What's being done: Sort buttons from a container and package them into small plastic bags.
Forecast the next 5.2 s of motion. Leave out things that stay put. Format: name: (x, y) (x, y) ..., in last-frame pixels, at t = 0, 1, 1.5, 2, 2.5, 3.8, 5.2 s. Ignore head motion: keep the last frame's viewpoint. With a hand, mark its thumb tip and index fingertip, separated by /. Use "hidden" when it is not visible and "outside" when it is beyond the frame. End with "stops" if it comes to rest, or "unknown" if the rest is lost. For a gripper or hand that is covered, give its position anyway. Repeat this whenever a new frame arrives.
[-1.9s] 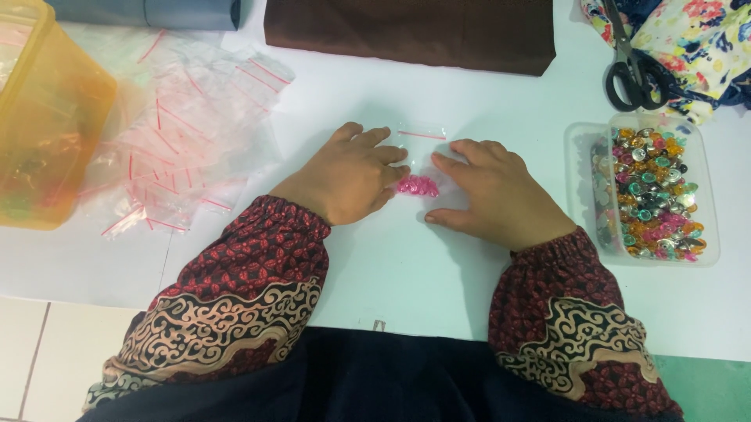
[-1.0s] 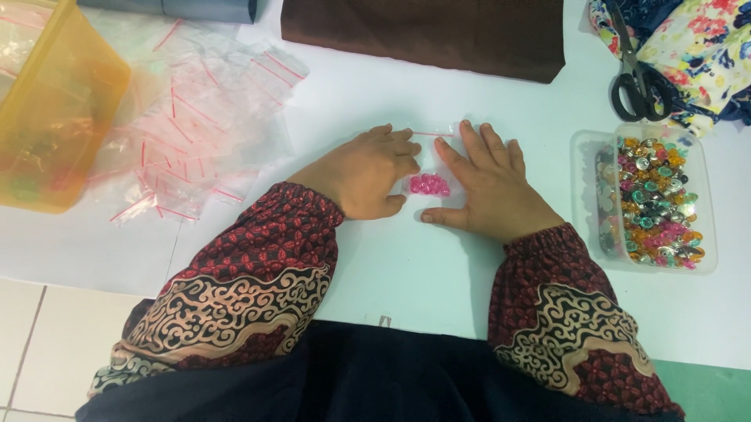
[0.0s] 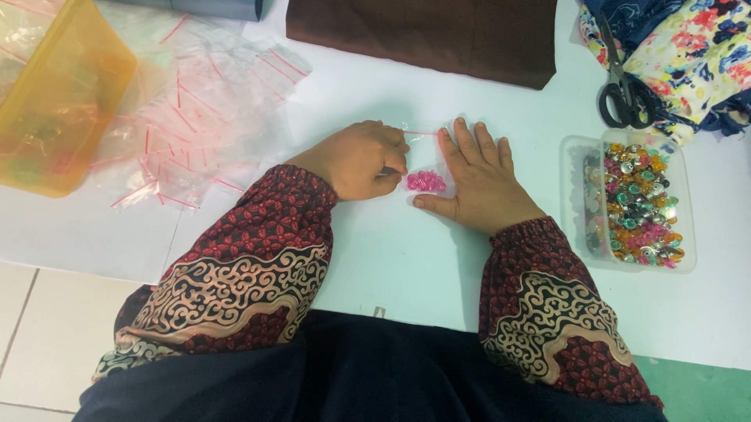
small zip bag of pink buttons: (424, 163) (424, 162) (409, 174) (413, 176) (419, 182) outside hidden
left hand: (398, 177)/(405, 176) (394, 185)/(406, 178) (395, 151)/(405, 155) (407, 159)/(403, 150) (415, 162)/(411, 161) unknown
right hand: (411, 200)/(443, 138) (406, 200)/(434, 138) (450, 170)/(434, 150) (430, 162)/(432, 148) (440, 159)/(444, 157) outside (559, 183)/(557, 176)

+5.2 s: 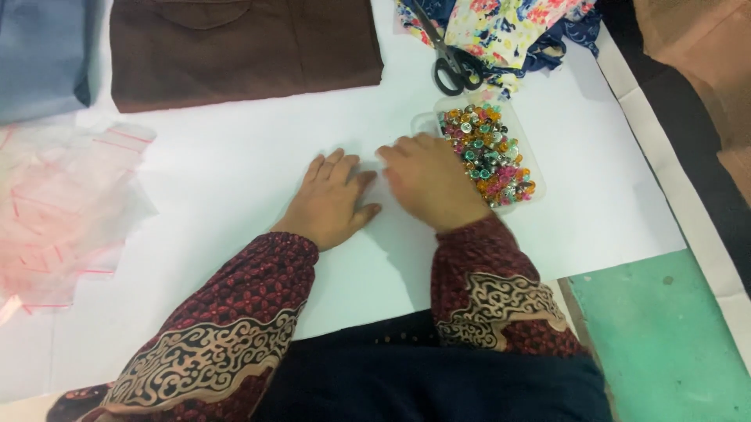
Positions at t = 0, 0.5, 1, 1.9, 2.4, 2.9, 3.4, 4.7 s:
clear tub of mixed buttons: (489, 154) (489, 154) (476, 153) (415, 172) (410, 172) (396, 180) stops
left hand: (379, 208)/(369, 178) (446, 197)/(454, 164) (452, 201)/(454, 181) (382, 230)/(383, 206) (383, 228)/(381, 205) (385, 228)/(384, 203) (388, 229)/(384, 204) (376, 237)/(370, 211)
right hand: (387, 164)/(385, 158) (511, 124)/(505, 111) (494, 147)/(485, 142) (437, 140)/(422, 134) (500, 142)/(490, 130) (479, 143)/(468, 137) (433, 157)/(424, 152) (405, 149)/(395, 149)

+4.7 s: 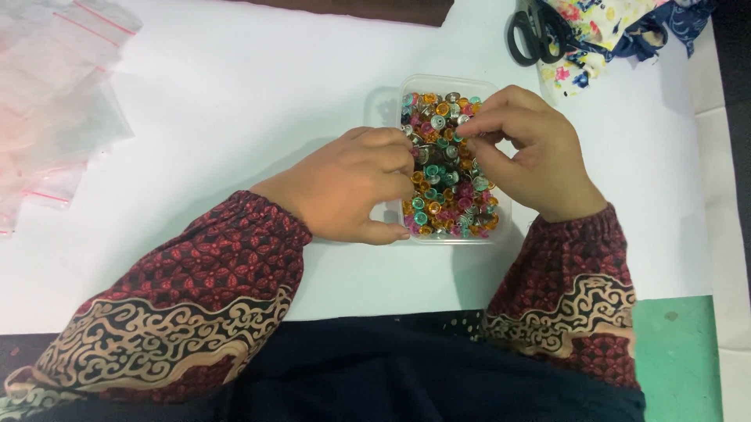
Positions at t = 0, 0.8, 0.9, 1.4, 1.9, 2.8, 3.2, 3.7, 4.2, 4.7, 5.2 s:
silver button: hidden hidden hidden hidden hidden hidden hidden (337, 166) (292, 174) (256, 180) (226, 185)
left hand: (409, 232)/(406, 197) (388, 248)/(380, 207) (388, 247)/(382, 207) (390, 252)/(382, 210) (397, 252)/(388, 210) (403, 249)/(391, 206) (407, 192)/(403, 185) (347, 175)/(325, 170) (218, 185)/(228, 184) (226, 179)/(234, 186) (230, 192)/(237, 187)
right hand: (472, 132)/(462, 130) (412, 203)/(413, 198) (418, 190)/(418, 178) (458, 146)/(448, 133) (442, 169)/(437, 146) (426, 187)/(416, 176) (419, 186)/(416, 167) (343, 173)/(338, 158) (242, 207)/(240, 214) (245, 201)/(242, 203) (254, 190)/(243, 195)

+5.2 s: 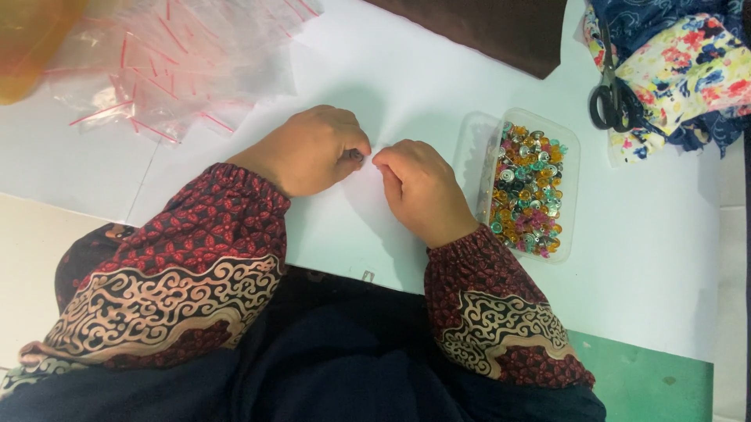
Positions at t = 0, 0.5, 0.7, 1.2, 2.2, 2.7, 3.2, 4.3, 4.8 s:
left hand: (359, 161)/(364, 159) (383, 163)/(387, 158) (449, 176)/(450, 169) (514, 170)/(507, 158) (505, 164)/(520, 167) (511, 150)/(525, 150) (518, 155)/(526, 158) (362, 126)/(372, 135) (368, 139)/(374, 140)
right hand: (386, 163)/(375, 165) (417, 177)/(393, 176) (534, 154)/(516, 145) (544, 160)/(530, 144) (549, 199)/(529, 199) (525, 213)/(510, 220) (541, 204)/(517, 209) (400, 152)/(394, 155) (398, 158)/(384, 147)

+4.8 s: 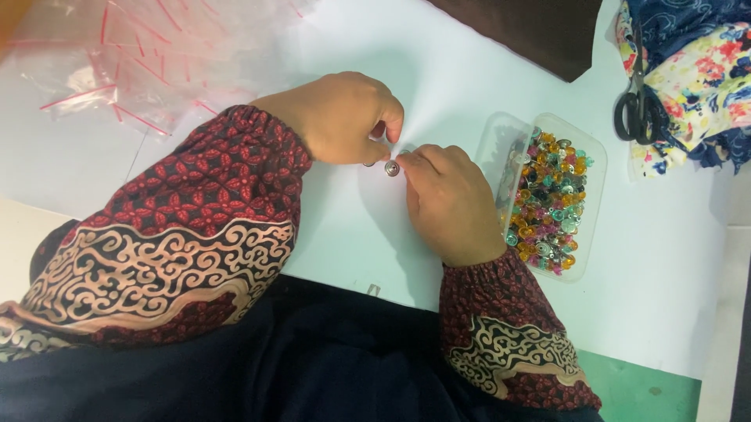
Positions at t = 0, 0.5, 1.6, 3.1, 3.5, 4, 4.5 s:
silver button: hidden hidden hidden hidden (499, 212) (408, 169) (405, 166)
left hand: (383, 149)/(388, 149) (382, 132)/(387, 147) (542, 200)/(534, 210) (543, 186)/(547, 190) (458, 127)/(472, 131) (387, 133)/(394, 142) (393, 126)/(397, 136)
right hand: (414, 171)/(399, 158) (428, 177)/(407, 169) (584, 191)/(573, 189) (545, 228)/(531, 224) (498, 209)/(494, 204) (408, 169)/(406, 163) (402, 169)/(405, 166)

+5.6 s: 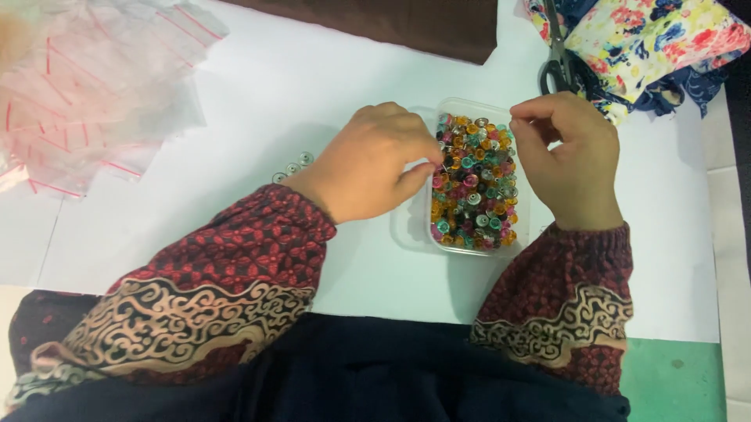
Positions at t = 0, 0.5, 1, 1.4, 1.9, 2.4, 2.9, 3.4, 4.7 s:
silver button: hidden hidden hidden (458, 166) (448, 163) (450, 175) (258, 128) (278, 153) (286, 164)
silver button: hidden hidden hidden hidden hidden hidden (316, 234) (305, 197) (315, 186)
left hand: (425, 164)/(432, 166) (438, 164)/(443, 161) (440, 168)/(447, 164) (454, 169)/(461, 158) (442, 167)/(458, 158) (442, 172)/(456, 167) (255, 129)/(272, 123) (267, 150)/(280, 164) (273, 149)/(295, 152)
right hand: (511, 124)/(508, 119) (504, 145)/(483, 138) (494, 147)/(479, 145) (468, 163)/(466, 161) (458, 174)/(458, 179) (463, 167)/(468, 177) (331, 230)/(322, 235) (310, 201)/(309, 203) (335, 188)/(327, 176)

